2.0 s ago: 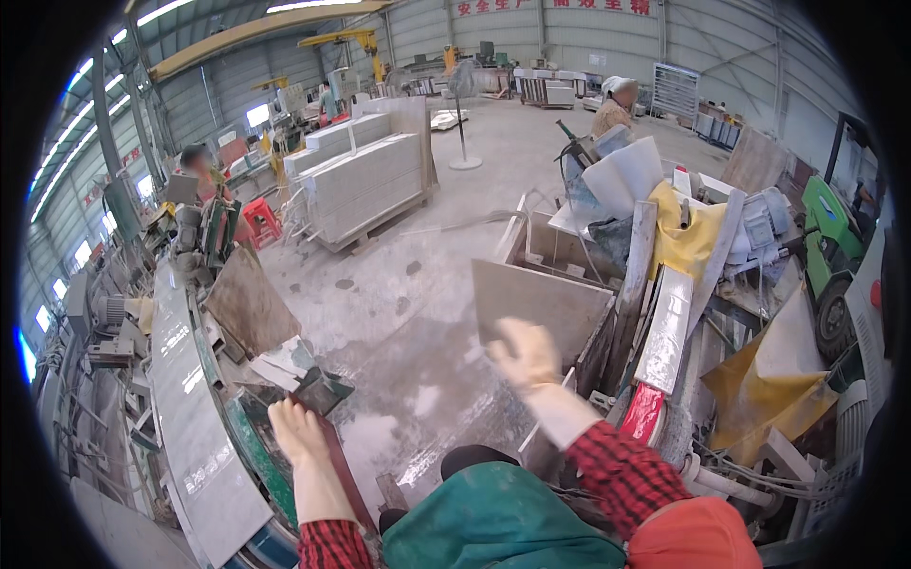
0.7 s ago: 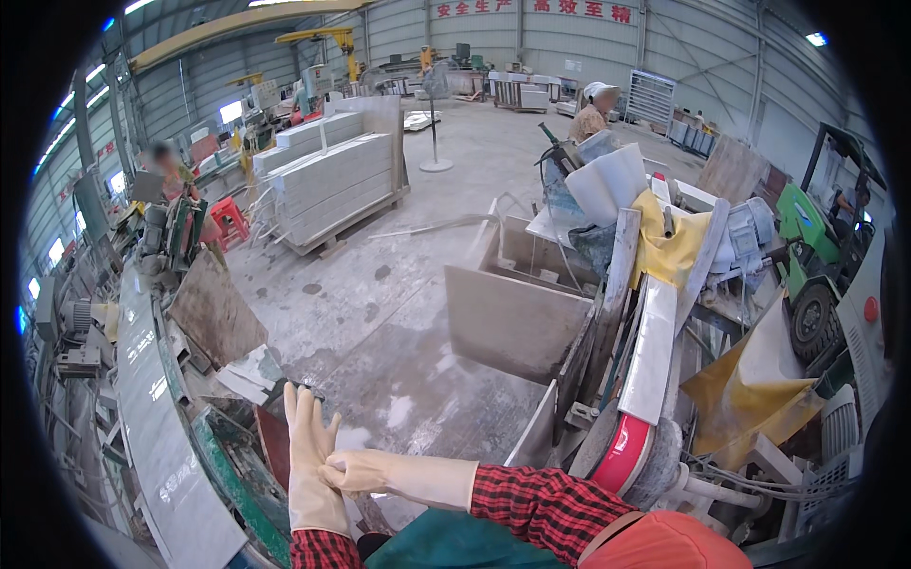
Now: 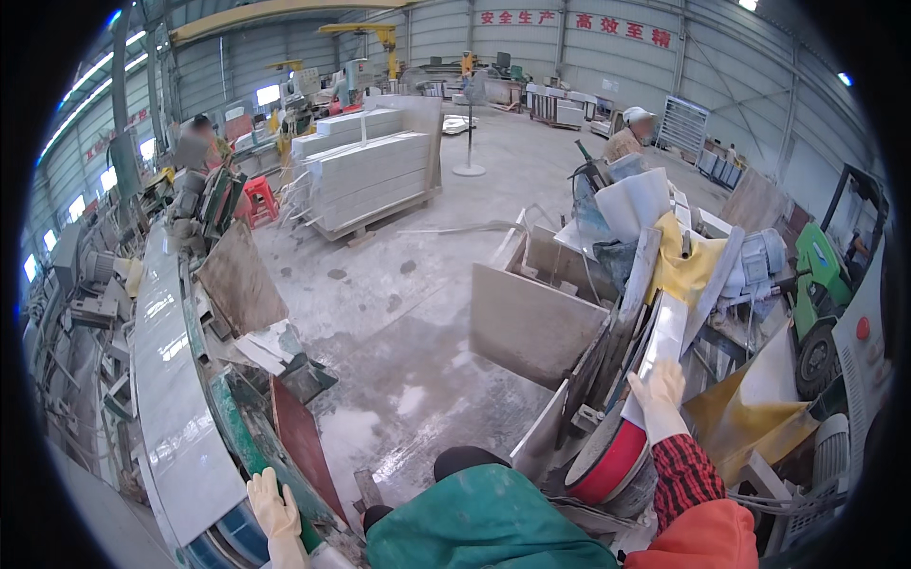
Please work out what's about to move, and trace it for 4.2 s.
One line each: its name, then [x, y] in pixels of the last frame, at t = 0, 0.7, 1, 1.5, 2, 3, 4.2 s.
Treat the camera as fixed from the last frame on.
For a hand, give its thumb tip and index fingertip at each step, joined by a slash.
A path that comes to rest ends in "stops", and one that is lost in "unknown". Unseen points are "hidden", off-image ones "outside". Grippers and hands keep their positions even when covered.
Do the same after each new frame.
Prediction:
white rectangular marble tile: [655, 373] [655, 373] [656, 366] [472, 334] [242, 466] [220, 532] [218, 530]
left hand: [279, 490]/[265, 471] [283, 495]/[268, 477] [290, 491]/[273, 474] [295, 476]/[282, 469] [256, 470]/[242, 459] [221, 543]/[213, 546] [220, 558]/[223, 552]
right hand: [629, 376]/[652, 365] [621, 393]/[650, 378] [639, 369]/[647, 366] [484, 352]/[494, 323] [293, 469]/[260, 440] [640, 368]/[650, 353] [651, 356]/[658, 345]

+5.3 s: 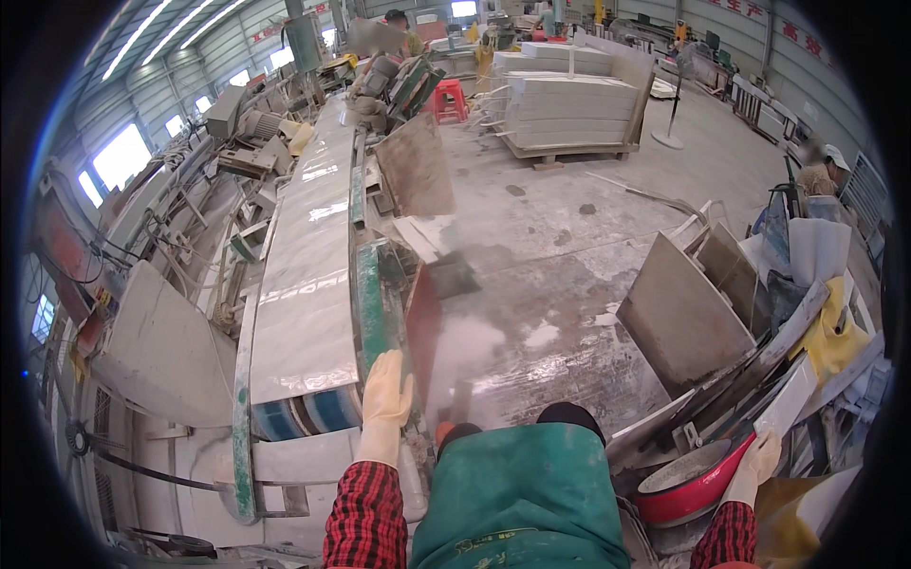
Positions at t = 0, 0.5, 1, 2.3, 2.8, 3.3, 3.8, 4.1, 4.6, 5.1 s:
white rectangular marble tile: [783, 405] [783, 405] hidden hidden [758, 407] [425, 330] [293, 396] [300, 402] [302, 395] [305, 391]
left hand: [407, 377]/[397, 354] [411, 372]/[402, 353] [407, 376]/[398, 357] [408, 375]/[398, 361] [419, 351]/[409, 336] [421, 330]/[433, 314] [285, 406]/[276, 400] [297, 412]/[286, 407] [300, 404]/[289, 399] [301, 400]/[292, 397]

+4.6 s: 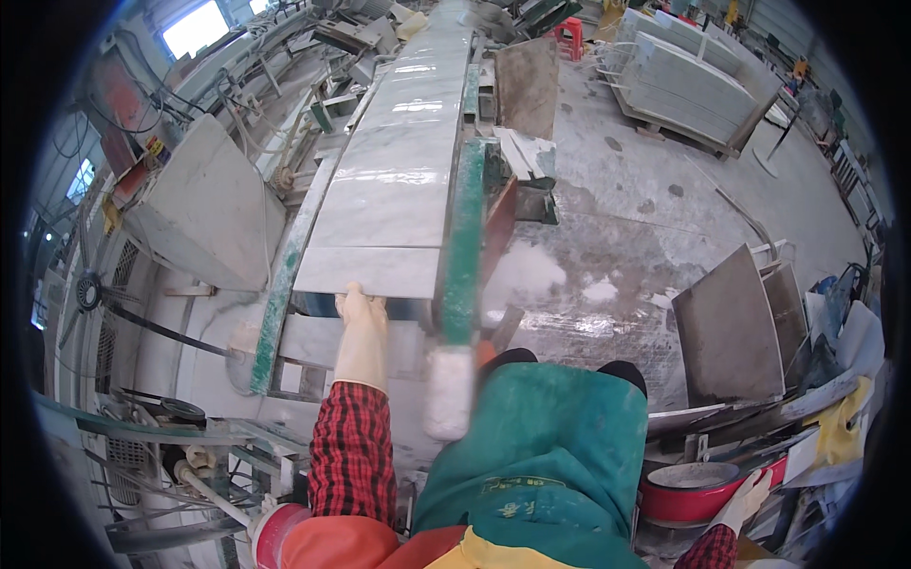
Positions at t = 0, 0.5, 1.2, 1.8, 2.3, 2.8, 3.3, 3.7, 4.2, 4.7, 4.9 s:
white rectangular marble tile: [366, 272] [370, 269] [372, 264] [379, 262] [377, 260] [377, 254] [374, 253] [377, 250] [377, 248] [374, 237] [374, 237]
left hand: [359, 281]/[347, 273] [362, 278]/[350, 272] [362, 272]/[356, 272] [365, 299]/[360, 260] [372, 276]/[384, 237] [372, 274]/[384, 233] [375, 278]/[386, 229] [376, 274]/[385, 230] [380, 271]/[386, 228] [384, 270]/[388, 227] [413, 266]/[414, 227]
right hand: [759, 473]/[772, 472] [755, 477]/[767, 475] [765, 468]/[778, 467] [760, 464]/[772, 464] [774, 468]/[786, 469] [769, 472]/[778, 475] [775, 463]/[774, 473] [773, 462]/[778, 465] [769, 468]/[775, 473] stops

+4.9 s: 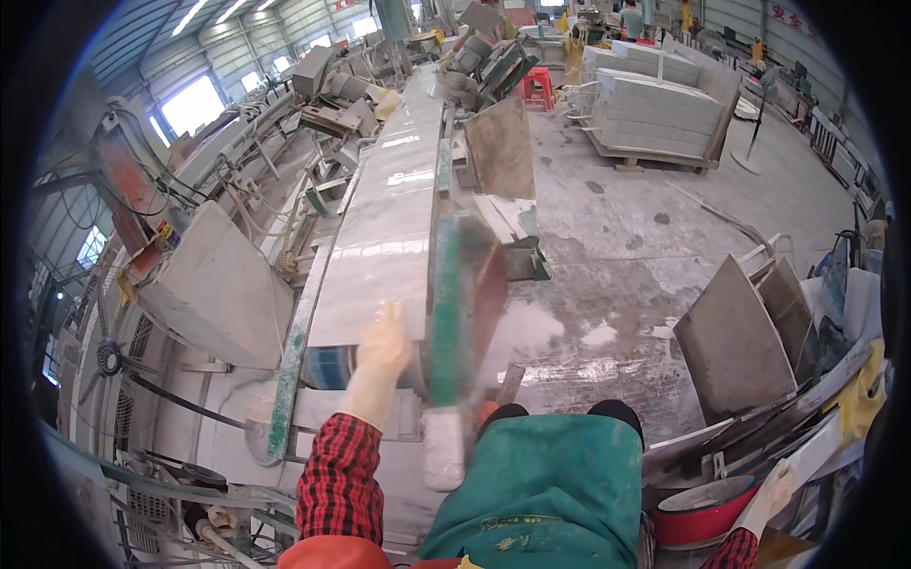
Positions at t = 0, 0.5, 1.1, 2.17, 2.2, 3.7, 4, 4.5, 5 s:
white rectangular marble tile: [804, 464] [804, 464] [804, 464] hidden hidden [734, 343] [503, 304] [362, 350] [368, 343]
left hand: [403, 339]/[401, 304] [479, 343]/[483, 321] [472, 348]/[477, 328] [475, 347]/[479, 330] [476, 346]/[479, 330] [599, 337]/[585, 313] [528, 312]/[528, 301] [356, 359]/[350, 354] [366, 351]/[361, 348]
right hand: [787, 463]/[794, 466] [786, 469]/[795, 472] [785, 475]/[793, 472] [767, 487]/[782, 475] [767, 487]/[782, 477] [725, 403]/[751, 358] [563, 358]/[547, 304] [678, 344]/[685, 320] [780, 487]/[794, 480]

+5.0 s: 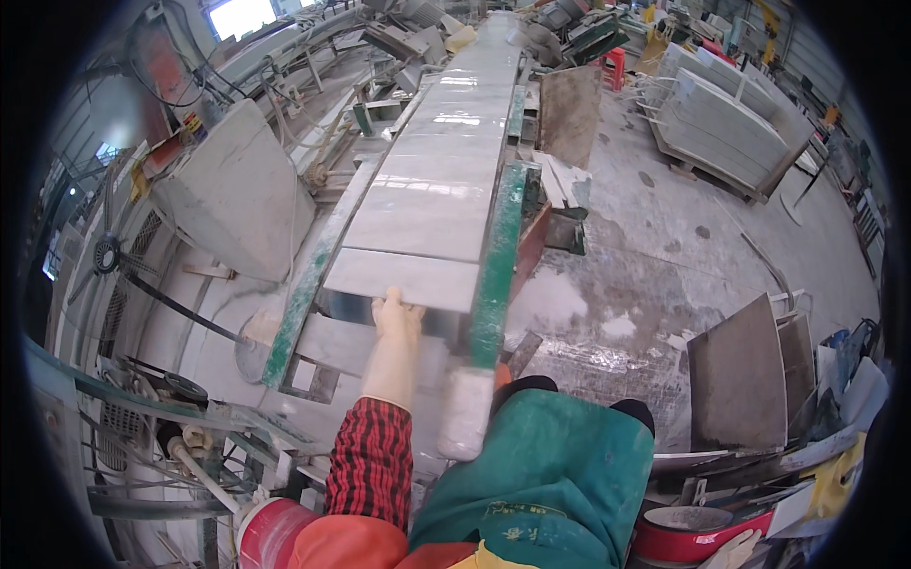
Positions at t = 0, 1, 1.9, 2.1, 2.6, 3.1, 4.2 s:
white rectangular marble tile: [400, 279] [406, 270] [411, 266] [406, 266] [423, 261] stops
left hand: [395, 287]/[388, 282] [388, 274]/[392, 273] [389, 268]/[393, 271] [383, 274]/[384, 280] [382, 278]/[388, 281] [501, 285]/[505, 255] [499, 297]/[509, 270]
right hand: [747, 532]/[759, 530] [742, 510]/[755, 501] [731, 514]/[746, 504] [728, 513]/[743, 503] [760, 504]/[773, 501] [761, 499]/[765, 502] [754, 506]/[762, 507]

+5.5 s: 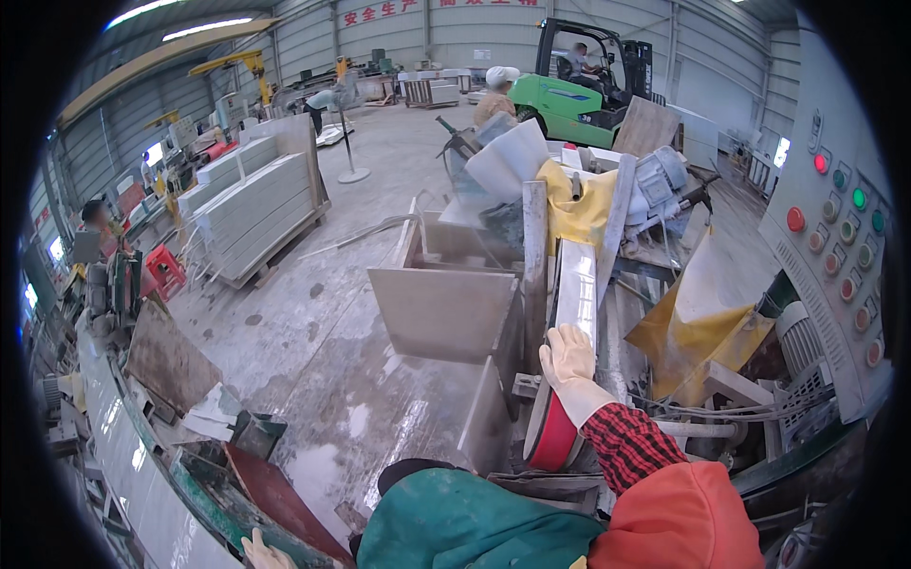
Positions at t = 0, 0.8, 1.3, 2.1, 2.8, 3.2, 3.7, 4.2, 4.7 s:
white rectangular marble tile: [575, 316] [575, 316] [575, 333] [465, 303] outside outside outside stops
left hand: [272, 549]/[257, 528] [271, 549]/[258, 530] [272, 549]/[259, 530] [271, 509]/[250, 500] outside/[214, 563] outside outside outside outside
right hand: [545, 348]/[553, 340] [542, 360]/[549, 350] [546, 369]/[576, 341] [487, 341]/[487, 301] [262, 496]/[213, 477] [450, 352]/[437, 327] [573, 330]/[578, 312] [575, 337]/[579, 320] [575, 343]/[580, 327]

